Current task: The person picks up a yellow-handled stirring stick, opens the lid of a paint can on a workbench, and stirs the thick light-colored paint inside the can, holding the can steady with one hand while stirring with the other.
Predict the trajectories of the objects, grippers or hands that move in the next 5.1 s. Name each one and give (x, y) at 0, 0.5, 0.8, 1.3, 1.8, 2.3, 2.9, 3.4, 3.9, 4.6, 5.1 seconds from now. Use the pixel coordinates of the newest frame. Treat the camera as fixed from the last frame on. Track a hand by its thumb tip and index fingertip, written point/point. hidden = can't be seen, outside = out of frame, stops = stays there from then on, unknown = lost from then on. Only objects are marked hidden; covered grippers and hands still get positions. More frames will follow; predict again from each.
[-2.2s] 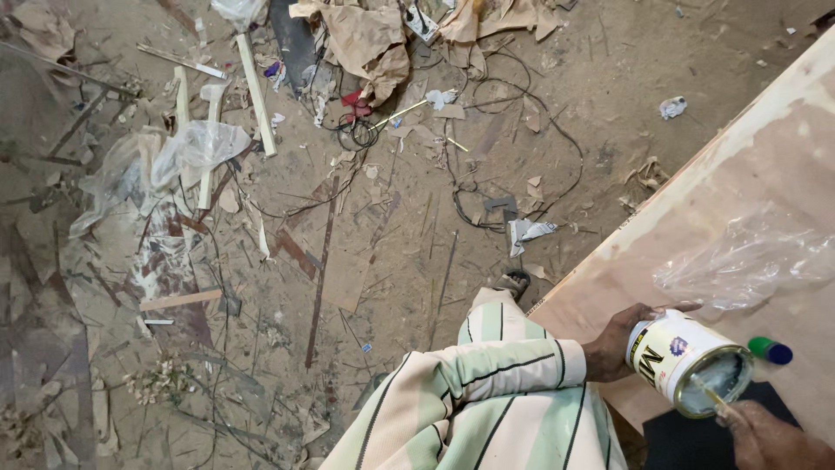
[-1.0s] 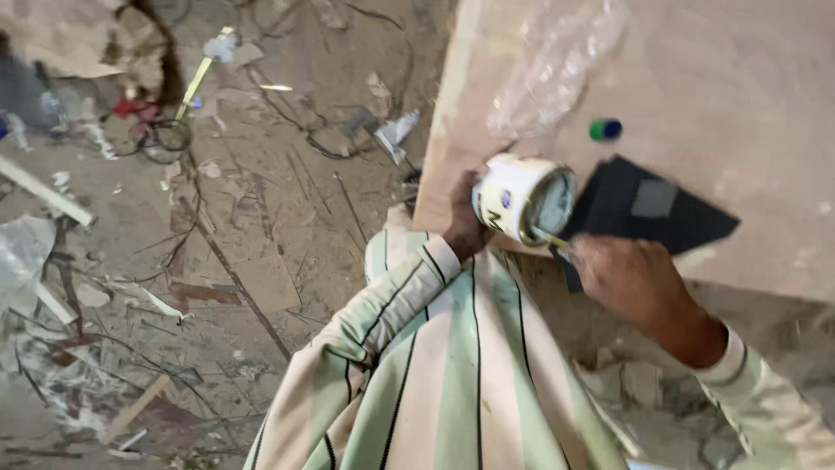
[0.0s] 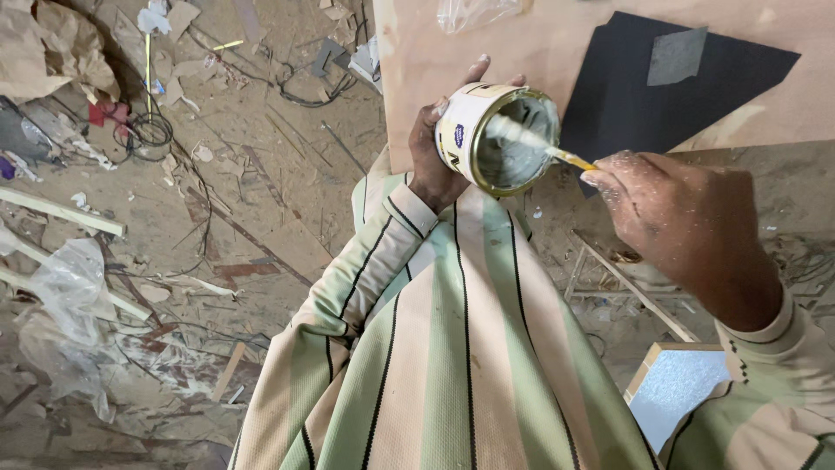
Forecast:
white paint can with gold rim: (497, 138) (495, 151) (486, 153) (507, 144) (520, 118) (532, 96) (517, 112) (526, 127) (528, 124) (541, 135) (533, 132)
yellow-handled stirring stick: (561, 155) (546, 164) (546, 178) (623, 169) (824, 134) (741, 104) (612, 155) (616, 149) (626, 154) (605, 145) (598, 143)
left hand: (439, 102)/(491, 57) (433, 119)/(483, 74) (417, 132)/(465, 91) (430, 118)/(490, 79) (441, 96)/(497, 61) (444, 75)/(506, 33) (442, 89)/(492, 53) (458, 96)/(509, 66) (466, 97)/(513, 69) (479, 99)/(526, 80) (473, 103)/(522, 83)
right hand: (591, 177)/(606, 174) (582, 173)/(593, 176) (584, 190)/(590, 177) (694, 193)/(696, 173) (801, 169)/(795, 151) (798, 130)/(791, 103) (710, 179)/(666, 147) (701, 179)/(662, 143) (698, 173)/(660, 149) (671, 163)/(635, 148) (655, 161)/(630, 158)

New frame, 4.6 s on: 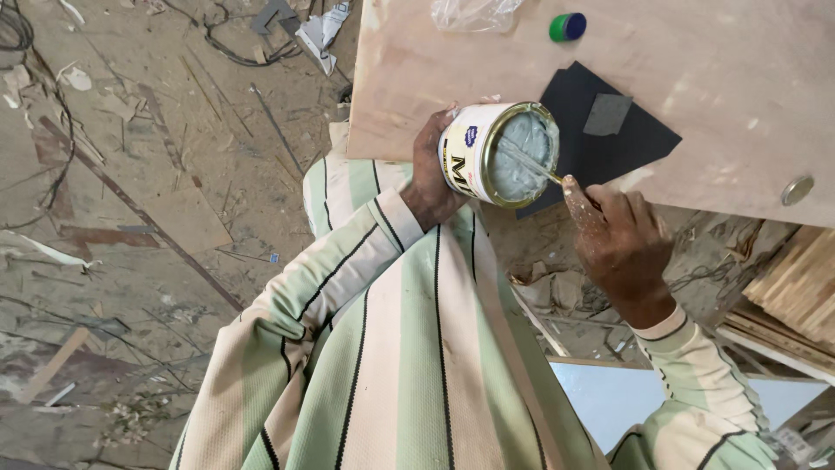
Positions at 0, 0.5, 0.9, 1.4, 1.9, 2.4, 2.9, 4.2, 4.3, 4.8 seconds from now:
yellow-handled stirring stick: (551, 176) (544, 173) (545, 175) (585, 208) (592, 194) (599, 202) (604, 205) (569, 167) (584, 150) (554, 192)
left hand: (449, 104)/(493, 100) (442, 107)/(489, 101) (441, 102)/(490, 98) (438, 105)/(493, 101) (441, 104)/(492, 103) (452, 109)/(504, 110) (463, 112)/(511, 116) (455, 106)/(504, 102) (456, 106)/(505, 103) (442, 107)/(488, 100)
right hand: (598, 204)/(576, 184) (585, 200)/(569, 193) (602, 207)/(580, 189) (647, 243)/(627, 225) (648, 229)/(630, 215) (680, 244)/(656, 223) (685, 245)/(663, 226) (592, 179)/(618, 176) (612, 174)/(633, 179) (607, 209)/(591, 189)

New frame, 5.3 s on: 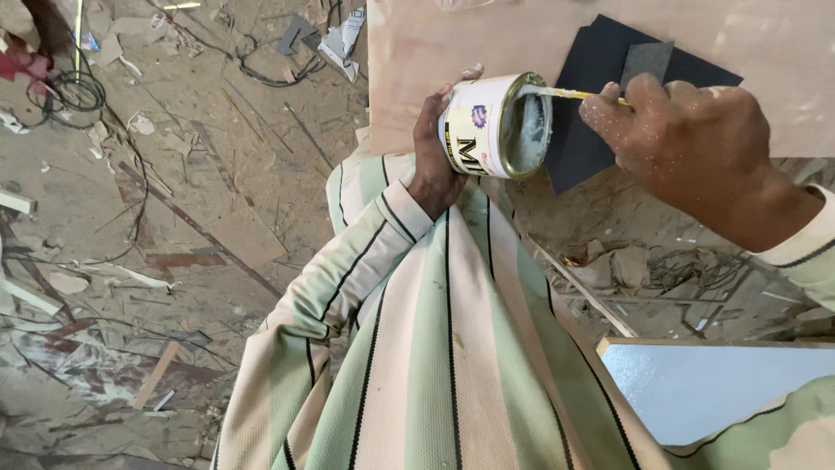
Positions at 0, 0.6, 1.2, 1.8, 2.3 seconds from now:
yellow-handled stirring stick: (568, 94) (539, 160) (563, 104) (582, 139) (547, 146)
right hand: (622, 105)/(617, 108) (597, 181)/(575, 153) (617, 129)/(608, 112) (652, 149)/(648, 127) (617, 158)/(575, 141)

